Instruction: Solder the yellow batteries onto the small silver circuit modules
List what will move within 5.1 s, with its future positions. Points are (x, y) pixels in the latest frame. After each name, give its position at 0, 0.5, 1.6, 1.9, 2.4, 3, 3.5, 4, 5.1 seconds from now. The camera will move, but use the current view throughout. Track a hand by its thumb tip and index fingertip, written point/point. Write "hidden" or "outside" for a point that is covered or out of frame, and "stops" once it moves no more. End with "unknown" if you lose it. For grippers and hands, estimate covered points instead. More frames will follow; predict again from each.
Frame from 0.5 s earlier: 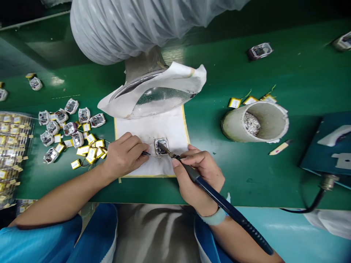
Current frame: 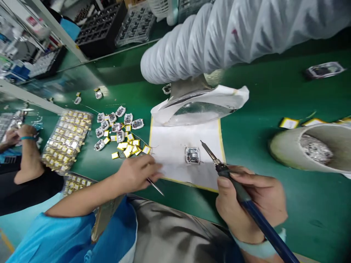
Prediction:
soldering iron with dark blue handle: (244, 199) (247, 205) (219, 187) (227, 189) (253, 196) (249, 198) (249, 200) (246, 199) (245, 198)
thin metal tweezers: (154, 186) (140, 152) (162, 165) (172, 171) (171, 157) (170, 148) (171, 148) (168, 148) (168, 148)
small yellow battery with wires: (146, 149) (149, 148) hidden hidden hidden (181, 155) hidden hidden hidden
left hand: (158, 172)/(158, 165) (144, 153)/(148, 142) (180, 171)/(169, 165) (191, 172)/(185, 172) (179, 160)/(181, 164) (181, 146)/(187, 141) (187, 152)/(190, 149) (186, 151)/(187, 148) (184, 152)/(186, 149)
right hand: (210, 173)/(224, 177) (216, 172)/(229, 174) (186, 184)/(195, 161) (194, 173)/(202, 163) (216, 167)/(228, 164) (215, 165)/(226, 170) (214, 168)/(224, 176) (212, 167)/(222, 175) (211, 166)/(220, 173)

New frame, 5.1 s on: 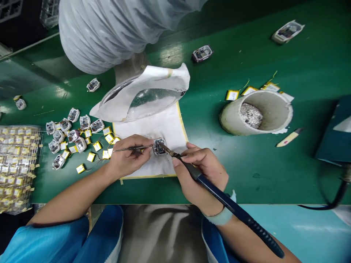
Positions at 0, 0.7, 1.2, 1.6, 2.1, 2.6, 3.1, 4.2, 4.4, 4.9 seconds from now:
soldering iron with dark blue handle: (205, 183) (203, 182) (207, 182) (207, 182) (205, 182) (203, 183) (205, 184) (200, 170) (202, 171) (215, 186)
thin metal tweezers: (133, 148) (134, 146) (134, 146) (131, 155) (134, 149) (138, 150) (139, 151) hidden hidden (145, 159)
small silver circuit module: (159, 147) (159, 147) (159, 147) (159, 147) (159, 147) (159, 147) (159, 147) (74, 100) (67, 97) (67, 97)
small silver circuit module: (93, 85) (93, 85) (93, 85) (93, 85) (93, 85) (93, 85) (93, 85) (64, 94) (62, 95) (148, 154)
left hand: (151, 148)/(151, 145) (150, 144)/(151, 143) (151, 145)/(151, 143) (153, 155)/(152, 154) (152, 146)/(153, 146) (151, 144)/(154, 145) (152, 144)/(155, 145) (85, 107)/(80, 97) (69, 100)/(68, 96) (146, 158)/(142, 152)
right hand: (175, 157)/(183, 163) (174, 157)/(181, 163) (177, 157)/(184, 162) (177, 156)/(186, 162) (174, 157)/(183, 163) (172, 157)/(180, 163) (174, 157)/(183, 163) (181, 157)/(192, 162) (181, 156)/(191, 162) (187, 158)/(195, 163)

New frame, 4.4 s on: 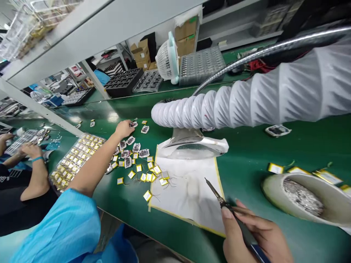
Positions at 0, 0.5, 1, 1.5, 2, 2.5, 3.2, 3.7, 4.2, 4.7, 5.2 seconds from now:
soldering iron with dark blue handle: (244, 230) (260, 252) outside (251, 246) (246, 243) (246, 243) (248, 246) (255, 253) (260, 254) (255, 249) (249, 243)
thin metal tweezers: hidden (179, 193) (184, 177) (179, 190) (181, 190) (182, 190) (179, 195) (161, 184) (166, 176) (179, 175) (172, 170)
small silver circuit module: (133, 124) (186, 189) (196, 189) stops
small yellow battery with wires: hidden hidden hidden hidden hidden hidden hidden (165, 179) (175, 182) (188, 186) (184, 186)
left hand: (134, 128)/(134, 125) (181, 193)/(179, 186) (184, 177)/(186, 173) (179, 184)/(186, 184) (181, 183)/(184, 185) (181, 184)/(184, 186) (177, 183)/(180, 183) (163, 178)/(166, 178) (173, 177)/(173, 177) (181, 176)/(190, 173) (186, 175)/(187, 176)
right hand: (221, 205)/(232, 216) (228, 207)/(236, 217) (319, 249)/outside (214, 203)/(223, 211) (211, 203)/(220, 211) (211, 204)/(219, 211) (213, 205)/(222, 214) (217, 206)/(228, 215) (222, 207)/(232, 216) (218, 206)/(229, 214) (215, 204)/(224, 213)

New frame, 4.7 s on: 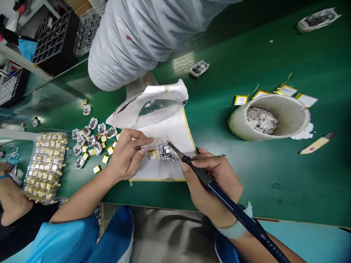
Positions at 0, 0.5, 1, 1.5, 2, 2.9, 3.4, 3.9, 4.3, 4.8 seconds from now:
soldering iron with dark blue handle: (214, 189) (209, 185) (210, 187) (206, 187) (212, 187) (205, 187) (213, 189) (216, 191) (204, 185) (169, 165)
thin metal tweezers: (140, 148) (137, 144) (142, 146) (142, 146) (138, 143) (142, 144) (124, 151) (132, 150) (147, 158) (144, 151)
left hand: (143, 149)/(152, 141) (153, 144)/(154, 143) (158, 148)/(159, 147) (159, 148)/(160, 147) (157, 147)/(157, 145) (159, 146)/(157, 150) (139, 152)/(137, 159) (139, 150)/(147, 149) (146, 156)/(154, 150) (151, 150)/(154, 145)
right hand: (182, 163)/(192, 167) (180, 161)/(189, 167) (180, 163)/(188, 167) (177, 163)/(185, 168) (180, 162)/(189, 167) (177, 162)/(184, 167) (181, 163)/(191, 168) (183, 162)/(193, 166) (177, 160)/(177, 155) (159, 151)/(154, 146)

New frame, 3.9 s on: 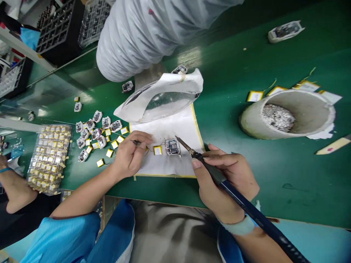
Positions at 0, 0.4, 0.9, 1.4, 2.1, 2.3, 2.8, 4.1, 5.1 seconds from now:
soldering iron with dark blue handle: (228, 187) (215, 181) (175, 160) (184, 158) (218, 178) (215, 177) (202, 176) (213, 182) (227, 179)
thin metal tweezers: (138, 144) (153, 153) (150, 145) (159, 160) (146, 146) (147, 146) (150, 131) (150, 129) (155, 156)
small silver circuit module: (172, 147) (172, 147) (171, 147) (169, 147) (173, 145) (173, 145) (173, 146) (172, 146) (157, 152)
left hand: (145, 144)/(153, 143) (151, 151)/(160, 145) (157, 145)/(160, 140) (155, 156)/(159, 153) (161, 152)/(163, 148) (163, 152)/(165, 150) (169, 140)/(162, 137) (167, 136)/(161, 135) (153, 159)/(156, 149)
right hand: (191, 157)/(203, 162) (186, 155)/(186, 150) (165, 146)/(161, 140) (175, 143)/(170, 138) (191, 159)/(198, 151) (190, 159)/(198, 153) (178, 158)/(183, 150) (185, 158)/(192, 162) (198, 160)/(209, 164)

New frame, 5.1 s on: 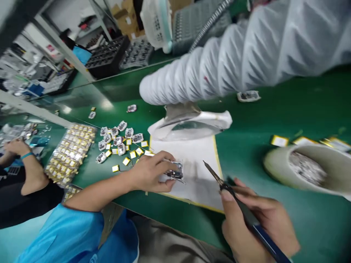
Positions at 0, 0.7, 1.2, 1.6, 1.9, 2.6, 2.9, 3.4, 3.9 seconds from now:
soldering iron with dark blue handle: (250, 218) (248, 220) (246, 223) outside (306, 259) (242, 219) (239, 218) (239, 218) (243, 220)
thin metal tweezers: (172, 174) (168, 173) (166, 172) (172, 160) (170, 152) (176, 173) (178, 173) (177, 174) (178, 187)
small silver circuit module: (175, 171) (109, 106) stops
small silver circuit module: (132, 108) (127, 110) (171, 167) (191, 169) stops
left hand: (170, 177)/(174, 167) (126, 115)/(127, 110) (165, 171)/(166, 164) (176, 166)/(171, 158) (163, 153)/(160, 155) (178, 169)/(180, 168) (179, 171)/(180, 168) (177, 170)/(180, 170) (175, 182)/(177, 181)

